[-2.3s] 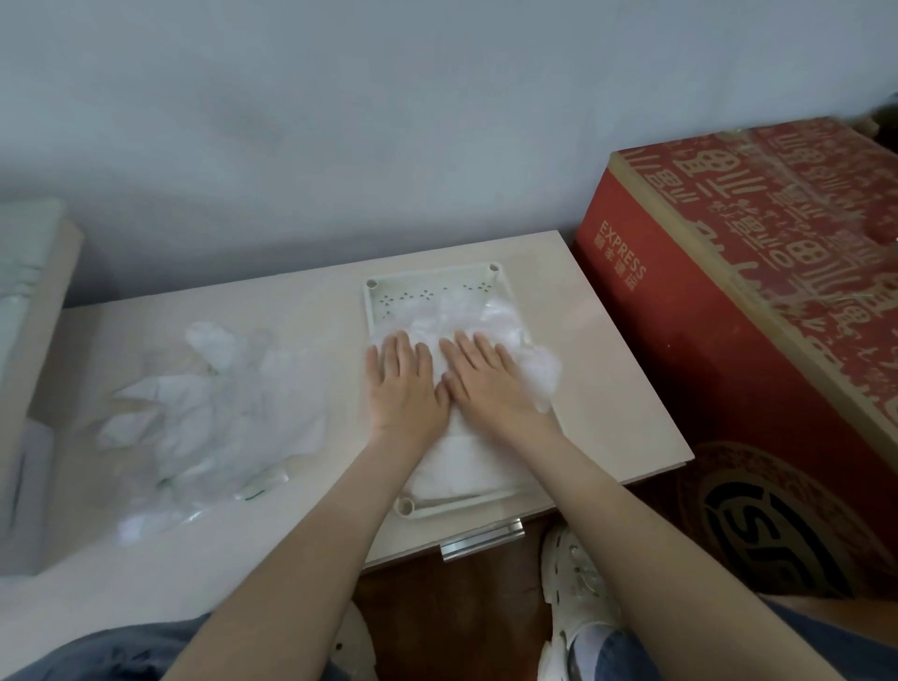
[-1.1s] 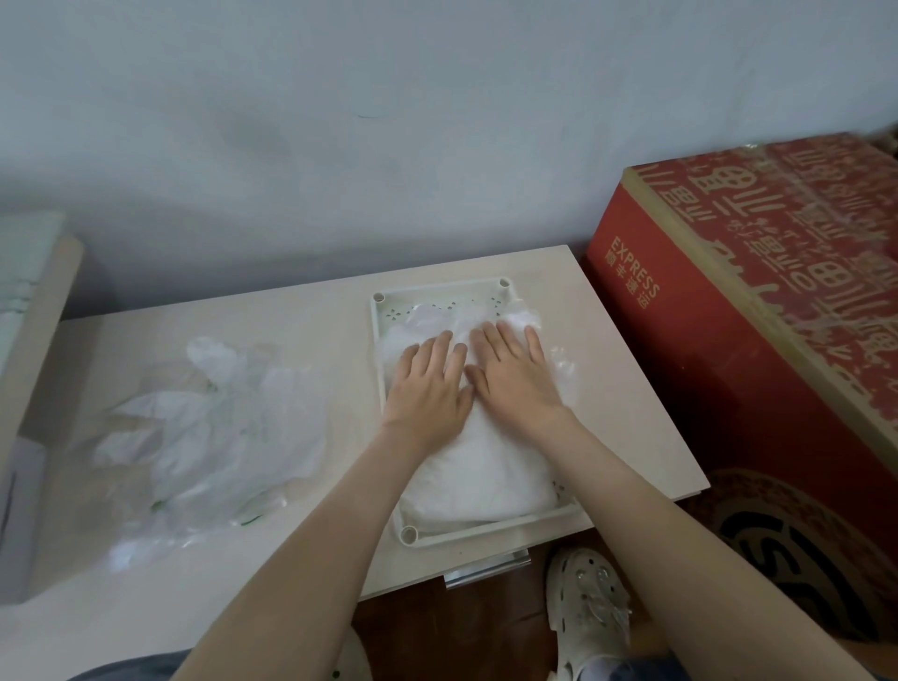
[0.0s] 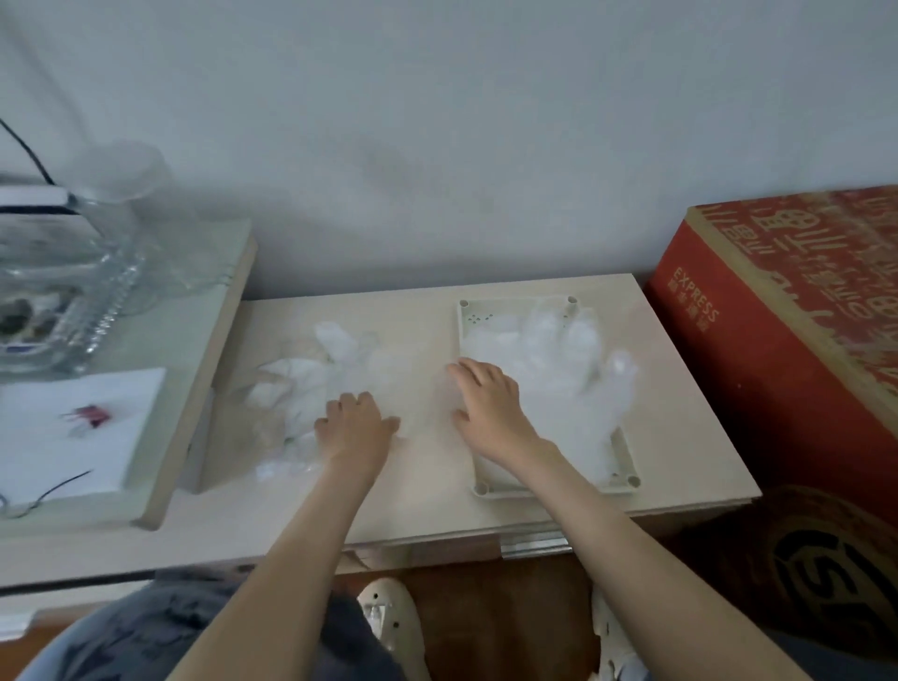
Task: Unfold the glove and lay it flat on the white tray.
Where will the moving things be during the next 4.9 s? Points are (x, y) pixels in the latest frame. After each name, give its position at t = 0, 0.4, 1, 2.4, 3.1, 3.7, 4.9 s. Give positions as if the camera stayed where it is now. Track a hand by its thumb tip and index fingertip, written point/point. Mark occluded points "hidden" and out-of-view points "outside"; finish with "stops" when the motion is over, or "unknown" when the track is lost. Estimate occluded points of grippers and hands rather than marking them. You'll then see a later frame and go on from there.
clear plastic glove: (337, 386) (344, 387) (363, 397) (554, 397) (544, 396) (548, 381) (550, 387)
left hand: (387, 413)/(361, 400) (350, 409)/(348, 415) (352, 406)/(353, 416) (529, 351)/(539, 375) (538, 377)/(548, 346) (516, 362)/(525, 321) (561, 393)/(542, 354)
right hand: (462, 405)/(448, 363) (415, 409)/(418, 382) (400, 394)/(414, 379) (566, 390)/(552, 359) (570, 373)/(553, 345) (589, 352)/(582, 335) (571, 338)/(578, 341)

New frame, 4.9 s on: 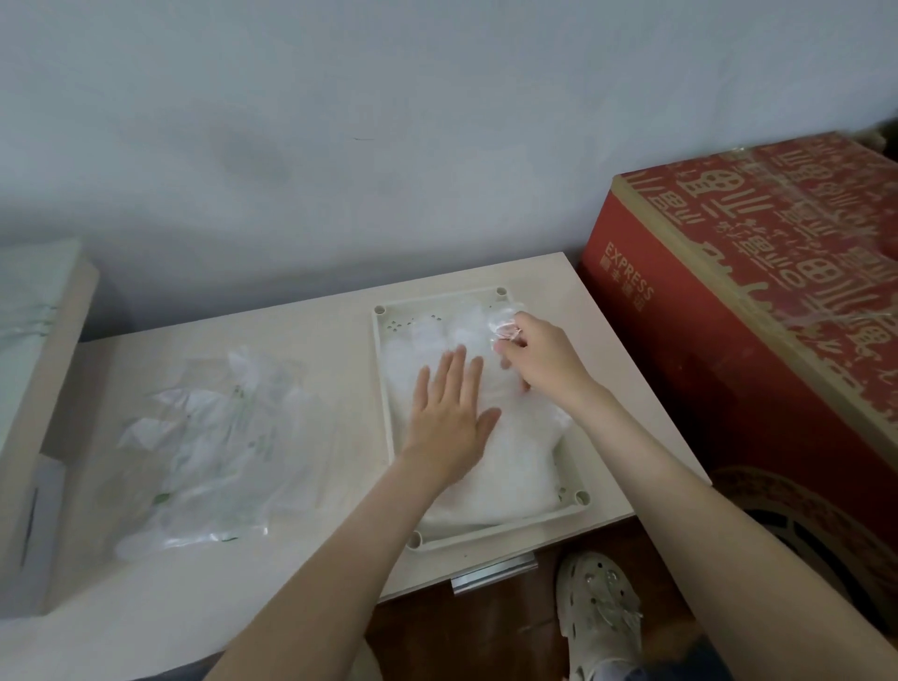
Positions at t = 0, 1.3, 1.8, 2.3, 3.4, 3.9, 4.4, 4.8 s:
clear plastic glove: (210, 435) (210, 435) (210, 435) (216, 434) (463, 403) (473, 416) (467, 404) (475, 400)
left hand: (497, 407)/(474, 361) (492, 404)/(476, 356) (282, 434)/(235, 429) (223, 453)/(220, 457) (383, 363)/(418, 381) (443, 400)/(450, 367) (435, 365)/(412, 315) (444, 358)/(443, 322)
right hand: (502, 341)/(509, 345) (513, 376)/(511, 339) (421, 390)/(419, 333) (319, 436)/(331, 405) (473, 385)/(450, 352) (502, 387)/(484, 353) (521, 388)/(504, 312) (509, 369)/(505, 313)

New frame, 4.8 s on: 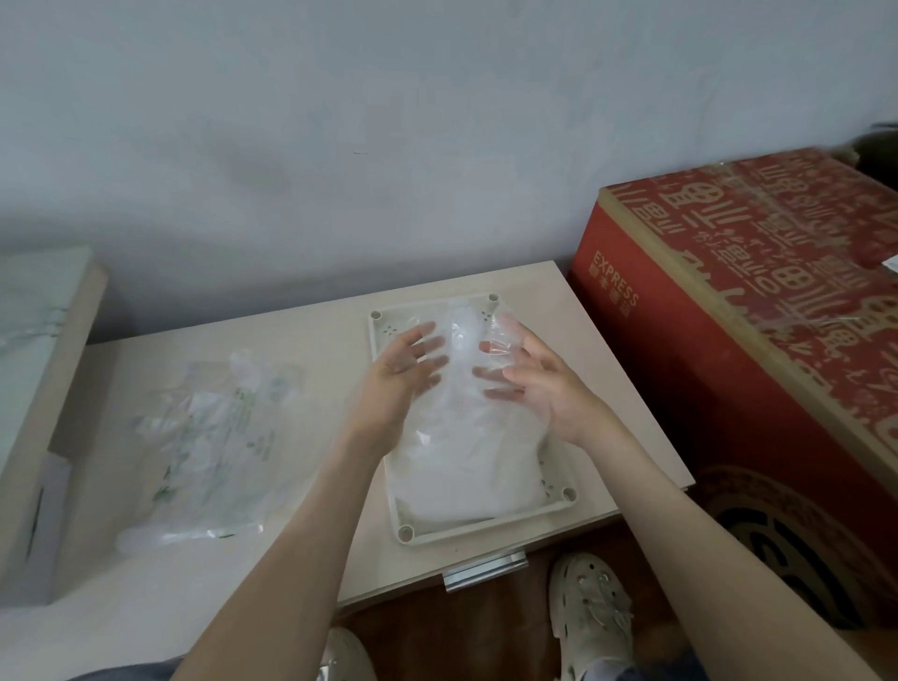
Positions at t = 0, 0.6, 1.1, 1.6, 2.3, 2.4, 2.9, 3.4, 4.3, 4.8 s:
left hand: (437, 360)/(436, 325) (418, 355)/(438, 323) (476, 408)/(463, 355) (479, 420)/(458, 366) (477, 421)/(450, 369) (477, 420)/(449, 370) (456, 378)/(432, 337) (444, 379)/(405, 334) (407, 350)/(400, 351) (442, 392)/(441, 377)
right hand: (498, 370)/(495, 316) (489, 350)/(462, 328) (495, 351)/(474, 292) (501, 362)/(498, 311) (513, 379)/(522, 340) (520, 372)/(530, 332) (465, 321)/(485, 291) (453, 312)/(435, 272) (460, 317)/(445, 281) (462, 350)/(446, 322)

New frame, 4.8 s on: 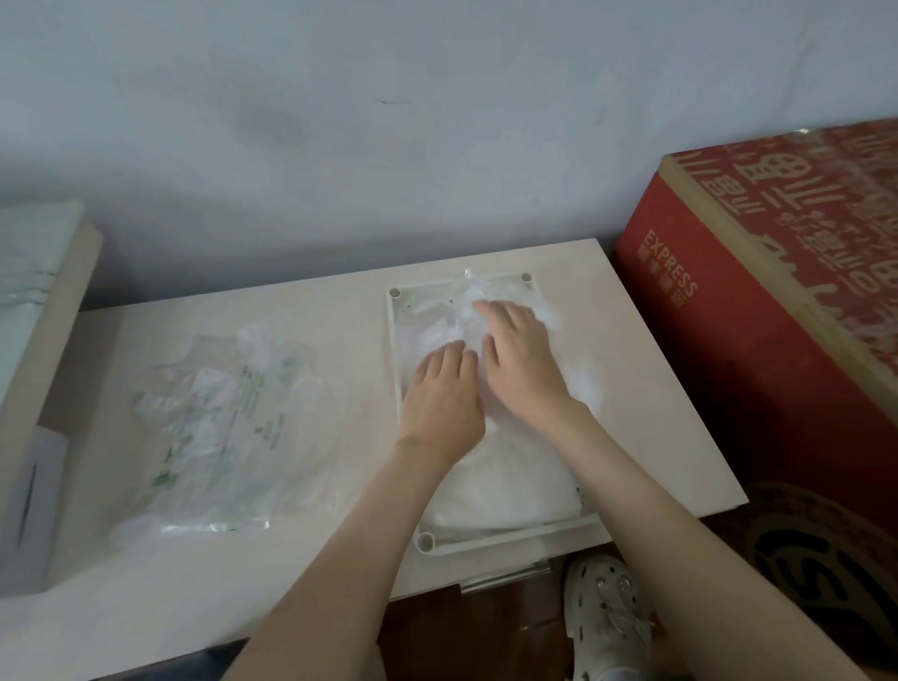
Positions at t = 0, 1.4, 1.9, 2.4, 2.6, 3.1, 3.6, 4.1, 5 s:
clear plastic glove: (217, 414) (217, 414) (231, 422) (370, 415) (455, 404) (494, 394) (494, 400) (501, 393) (516, 405)
left hand: (470, 386)/(468, 366) (331, 432)/(284, 418) (253, 418)/(258, 423) (411, 447)/(441, 443) (396, 389)/(394, 388) (443, 373)/(453, 356) (455, 357)/(453, 316) (461, 343)/(455, 311) (482, 311)/(516, 319)
right hand: (495, 339)/(477, 305) (423, 407)/(409, 359) (345, 416)/(356, 382) (397, 380)/(386, 393) (458, 373)/(448, 360) (527, 386)/(515, 376) (543, 377)/(523, 348) (536, 345)/(523, 320) (534, 330)/(522, 320)

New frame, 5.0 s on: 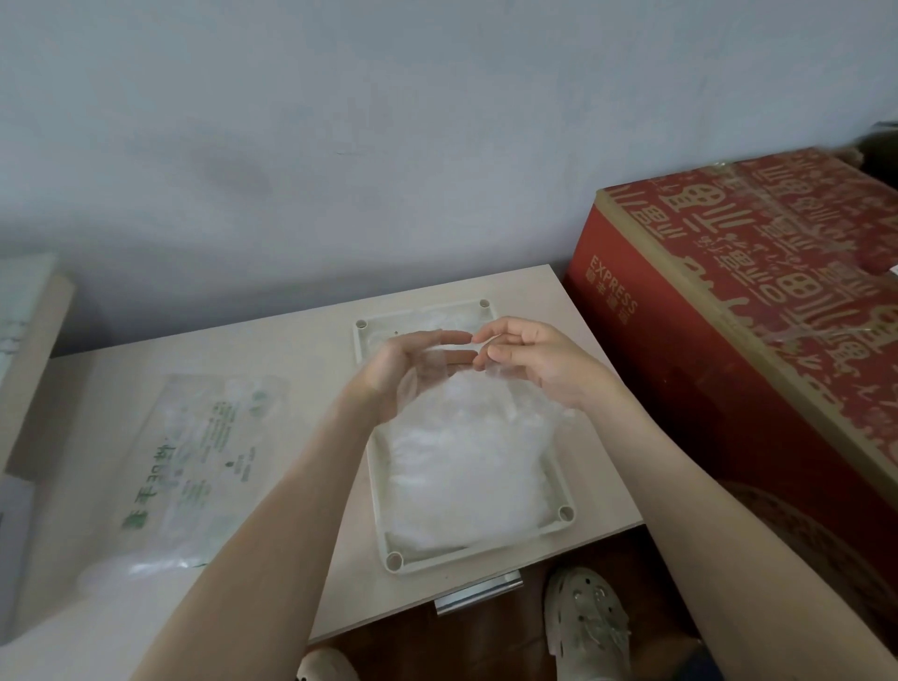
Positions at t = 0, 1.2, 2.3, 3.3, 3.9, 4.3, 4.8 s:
clear plastic glove: (470, 421) (451, 432) (451, 432) (451, 432) (451, 432) hidden hidden
clear plastic glove: hidden (203, 463) (203, 463) (203, 463) (288, 427) (392, 464) (433, 425)
left hand: (438, 337)/(470, 342) (449, 419)/(419, 388) (451, 413)/(419, 361) (257, 484)/(237, 479) (255, 425)/(263, 428) (366, 476)/(367, 479) (364, 379)/(402, 428)
right hand: (486, 352)/(475, 343) (449, 373)/(441, 341) (477, 389)/(480, 348) (366, 452)/(358, 403) (319, 391)/(309, 417) (357, 425)/(351, 433) (460, 386)/(463, 393)

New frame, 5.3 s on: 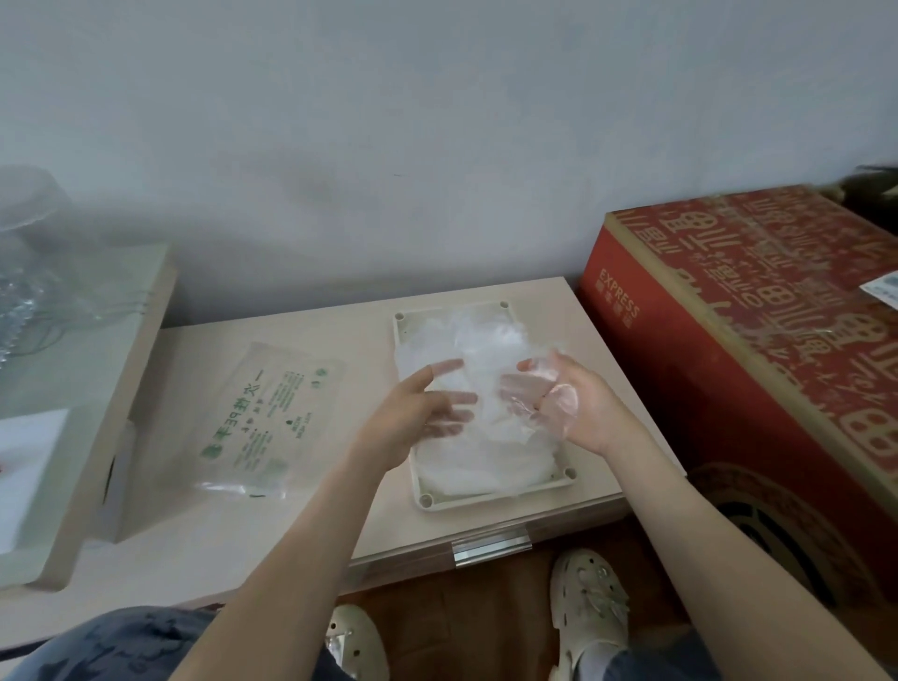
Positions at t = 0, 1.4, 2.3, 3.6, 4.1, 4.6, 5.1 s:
clear plastic glove: (498, 400) (476, 394) (478, 391) (474, 387) (479, 395) stops
left hand: (457, 399)/(465, 365) (434, 386)/(408, 353) (450, 402)/(431, 333) (442, 376)/(414, 320) (484, 396)/(457, 348) (492, 396)/(456, 345) (487, 390)/(451, 344)
right hand: (541, 346)/(513, 368) (495, 366)/(497, 343) (529, 367)/(524, 362) (482, 330)/(474, 289) (475, 331)/(461, 315) (438, 320)/(455, 314) (457, 323)/(453, 325)

